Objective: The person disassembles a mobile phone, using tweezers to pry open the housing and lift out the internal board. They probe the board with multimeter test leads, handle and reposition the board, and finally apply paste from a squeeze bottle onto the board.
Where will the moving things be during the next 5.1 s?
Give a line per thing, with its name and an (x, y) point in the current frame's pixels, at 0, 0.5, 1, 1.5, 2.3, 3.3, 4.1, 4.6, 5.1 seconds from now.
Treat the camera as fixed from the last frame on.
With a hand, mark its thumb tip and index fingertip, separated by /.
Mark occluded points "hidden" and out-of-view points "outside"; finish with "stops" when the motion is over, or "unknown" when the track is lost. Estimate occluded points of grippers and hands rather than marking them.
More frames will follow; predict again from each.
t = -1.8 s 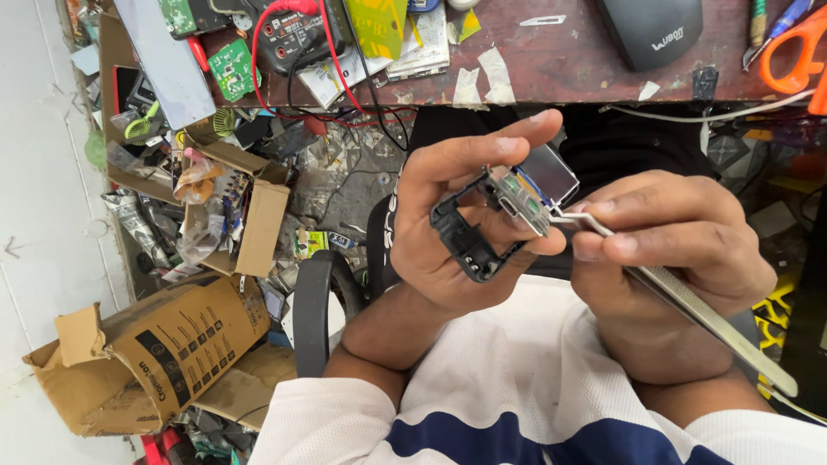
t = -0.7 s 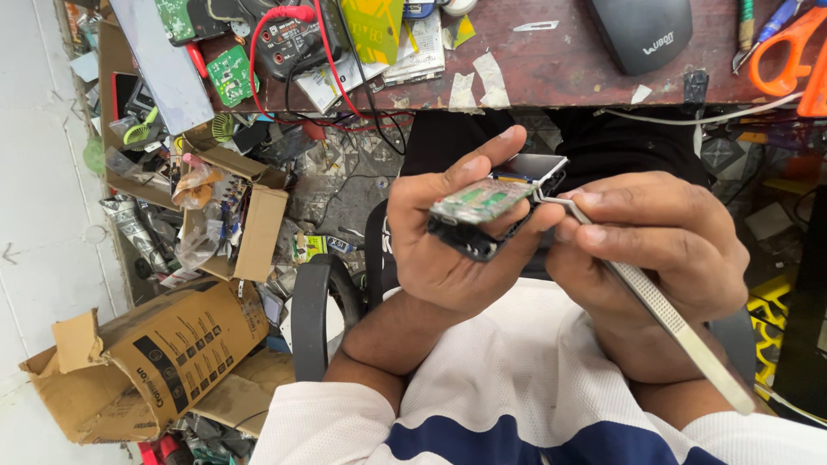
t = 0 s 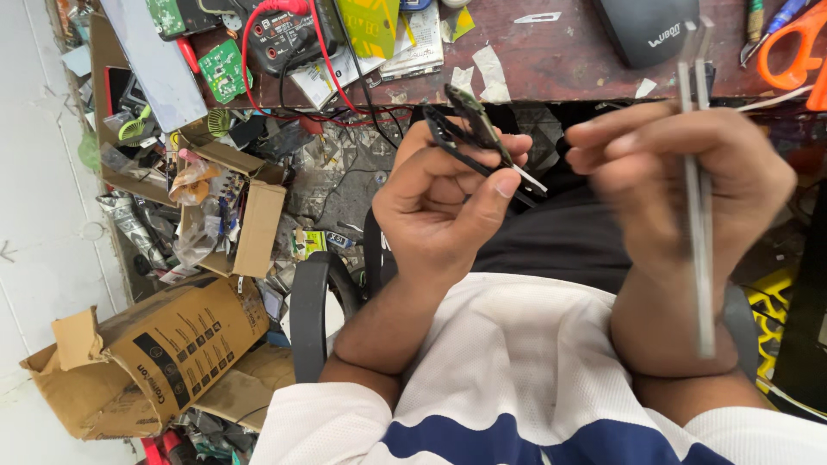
bent-tip metal tweezers: (698, 181) (626, 197) (706, 158) (745, 162) (694, 166) (750, 148) (732, 134) (700, 132) (710, 129)
black plastic phone housing: (472, 155) (488, 144) (468, 145) (495, 126) (530, 125) (482, 130) (506, 155) (509, 166) (480, 169)
phone circuit board with screen: (491, 136) (523, 126) (583, 111) (606, 103) (576, 114) (659, 87) (644, 110) (612, 151) (621, 172)
left hand: (507, 179)/(494, 171) (514, 179)/(510, 158) (472, 171)/(481, 158) (508, 161)/(502, 155) (551, 174)/(535, 163) (424, 122)/(481, 151) (476, 143)/(486, 177) (463, 141)/(481, 184) (412, 131)/(455, 183)
right hand: (575, 174)/(622, 163) (535, 167)/(580, 180) (614, 127)/(666, 153) (652, 125)/(710, 139) (583, 148)/(663, 136) (666, 105)/(708, 102) (661, 120)/(682, 110) (634, 105)/(652, 100) (641, 98)/(662, 94)

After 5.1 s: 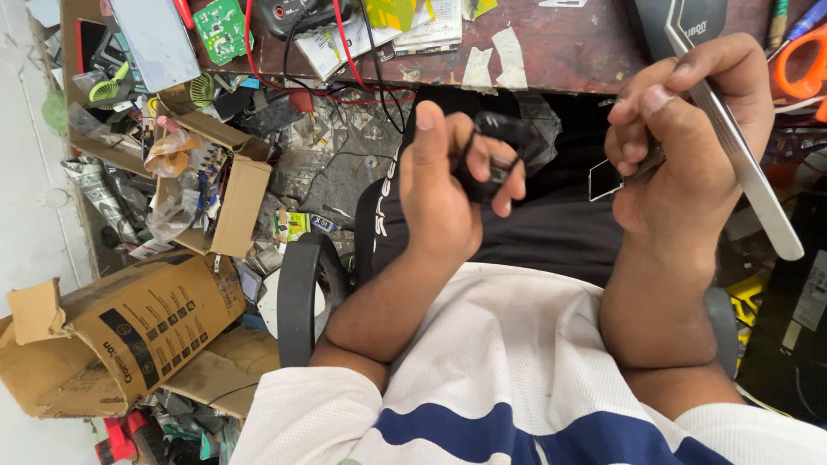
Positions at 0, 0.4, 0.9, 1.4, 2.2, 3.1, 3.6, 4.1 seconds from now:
bent-tip metal tweezers: (726, 129) (734, 130) (812, 156) outside (675, 177) (719, 180) (754, 287) (689, 308)
black plastic phone housing: (495, 155) (467, 83) (519, 19) (499, 34) stops
phone circuit board with screen: (633, 168) (634, 166) (675, 155) (702, 186) (531, 176) (587, 207) (563, 216) (561, 223)
left hand: (429, 109)/(467, 168) (503, 105)/(449, 58) (537, 35)/outside (649, 244)/(638, 171) (520, 147)/(503, 129) (546, 225)/(605, 159) (507, 217)/(575, 166) (506, 227)/(575, 177)
right hand: (661, 93)/(682, 90) (671, 91)/(694, 92) (784, 92)/(787, 102) outside (570, 184)/(623, 154) (675, 184)/(696, 166) (734, 296)/(734, 248) (619, 270)/(666, 259)

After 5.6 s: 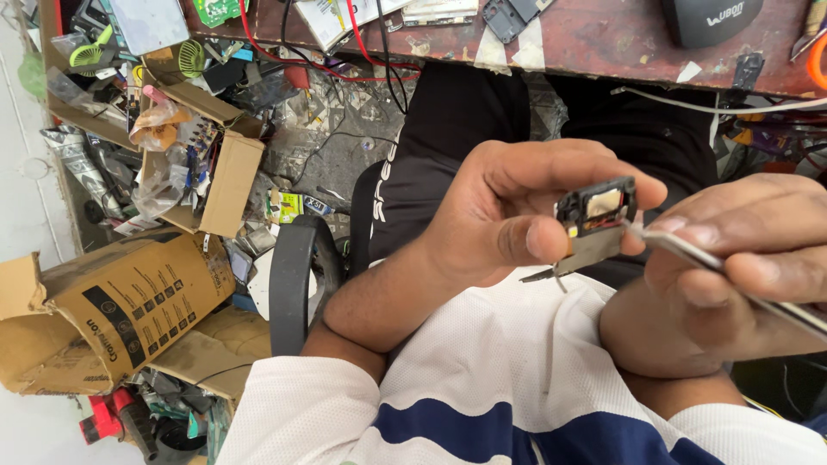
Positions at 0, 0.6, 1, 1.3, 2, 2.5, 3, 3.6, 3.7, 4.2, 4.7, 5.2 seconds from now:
bent-tip metal tweezers: (756, 291) (765, 302) (759, 293) (763, 291) (817, 247) (810, 143) (733, 55) (805, 109) (801, 106) (771, 109) (793, 57) (772, 56)
phone circuit board with screen: (589, 235) (592, 243) (602, 243) (605, 237) (587, 226) (497, 106) (593, 79) (615, 48) (616, 45) (612, 40) stops
dark grey computer mouse: (711, 14) (711, 14) (711, 14) (711, 14) (711, 14) (711, 14) outside (744, 4) stops
left hand: (534, 239)/(616, 191) (532, 272)/(632, 213) (542, 288)/(636, 217) (547, 283)/(637, 215) (527, 265)/(618, 196) (453, 68)/(504, 41) (579, 96)/(624, 17) (622, 86)/outside (621, 81)/outside (627, 74)/(633, 17) (628, 73)/(633, 13) (629, 74)/(630, 10)
right hand: (704, 280)/(754, 260) (724, 300)/(756, 266) (720, 294)/(747, 261) (710, 287)/(745, 259) outside/(816, 246) (826, 75)/outside (690, 23)/(747, 15) (807, 37)/outside (806, 38)/outside (786, 73)/(787, 43) (738, 70)/(751, 44) (703, 59)/(766, 32)

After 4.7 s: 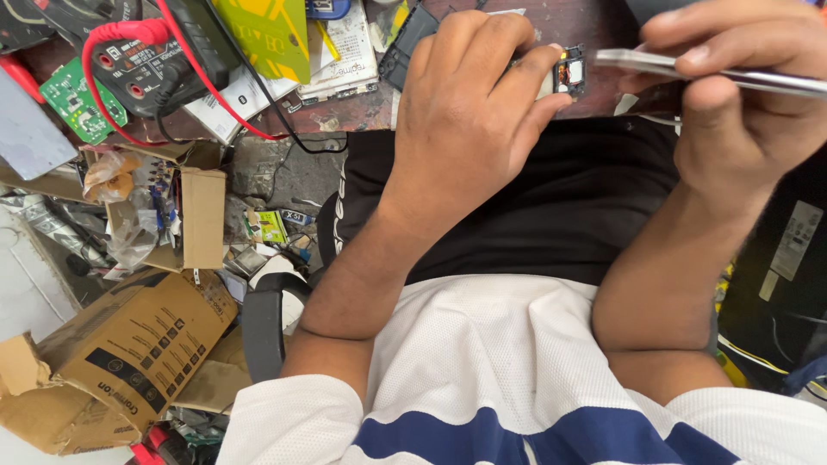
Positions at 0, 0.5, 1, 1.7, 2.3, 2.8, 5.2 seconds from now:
bent-tip metal tweezers: (737, 76) (701, 86) (690, 91) (675, 96) (690, 96) (693, 83) (723, 158)
phone circuit board with screen: (540, 75) (536, 72) (537, 73) (535, 75) (539, 76) (540, 74) (508, 114)
left hand: (565, 107)/(556, 50) (565, 108)/(552, 48) (568, 108)/(555, 52) (563, 109)/(555, 51) (562, 104)/(554, 50) (564, 104)/(552, 53) outside
right hand: (678, 98)/(692, 58) (639, 91)/(704, 55) (629, 93)/(689, 58) (631, 95)/(683, 62) (639, 92)/(694, 62) (646, 76)/(692, 55) (367, 157)/(359, 147)

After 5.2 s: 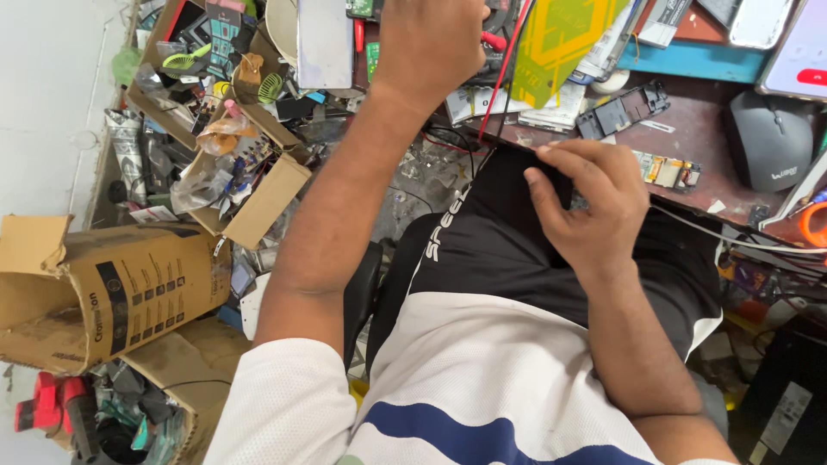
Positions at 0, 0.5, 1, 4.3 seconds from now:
right hand: (534, 169)/(547, 155) (488, 210)/(495, 198) (507, 174)/(516, 168) outside

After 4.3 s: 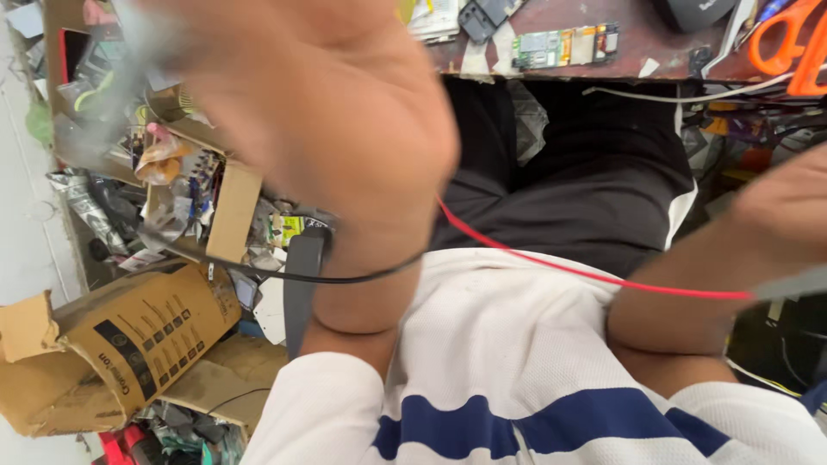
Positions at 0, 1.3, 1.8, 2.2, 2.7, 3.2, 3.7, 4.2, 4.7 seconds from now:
phone circuit board with screen: (565, 48) (565, 48) (565, 48) (579, 43) (580, 38) stops
grey test probe with red lead: (795, 284) (560, 148) (787, 138) (658, 152) (647, 148) (646, 147) (646, 148) stops
grey test probe with black lead: (110, 103) (448, 112) (529, 114) (532, 107) (536, 110) (547, 109) (548, 112) (553, 112) (561, 103)
left hand: outside (457, 106)/(482, 107) (597, 80)/(572, 53) (599, 90)/(572, 58) (606, 86)/(576, 62) (612, 84)/(581, 64) (610, 88)/(584, 65) (609, 86)/(587, 63) (594, 75)/(593, 50)
right hand: outside (523, 135)/(550, 114) (692, 61)/(723, 55) (611, 80)/(638, 87) (596, 74)/(623, 81) (593, 71)/(622, 82) (590, 76)/(621, 87) (591, 81)/(623, 89) (600, 97)/(628, 92)

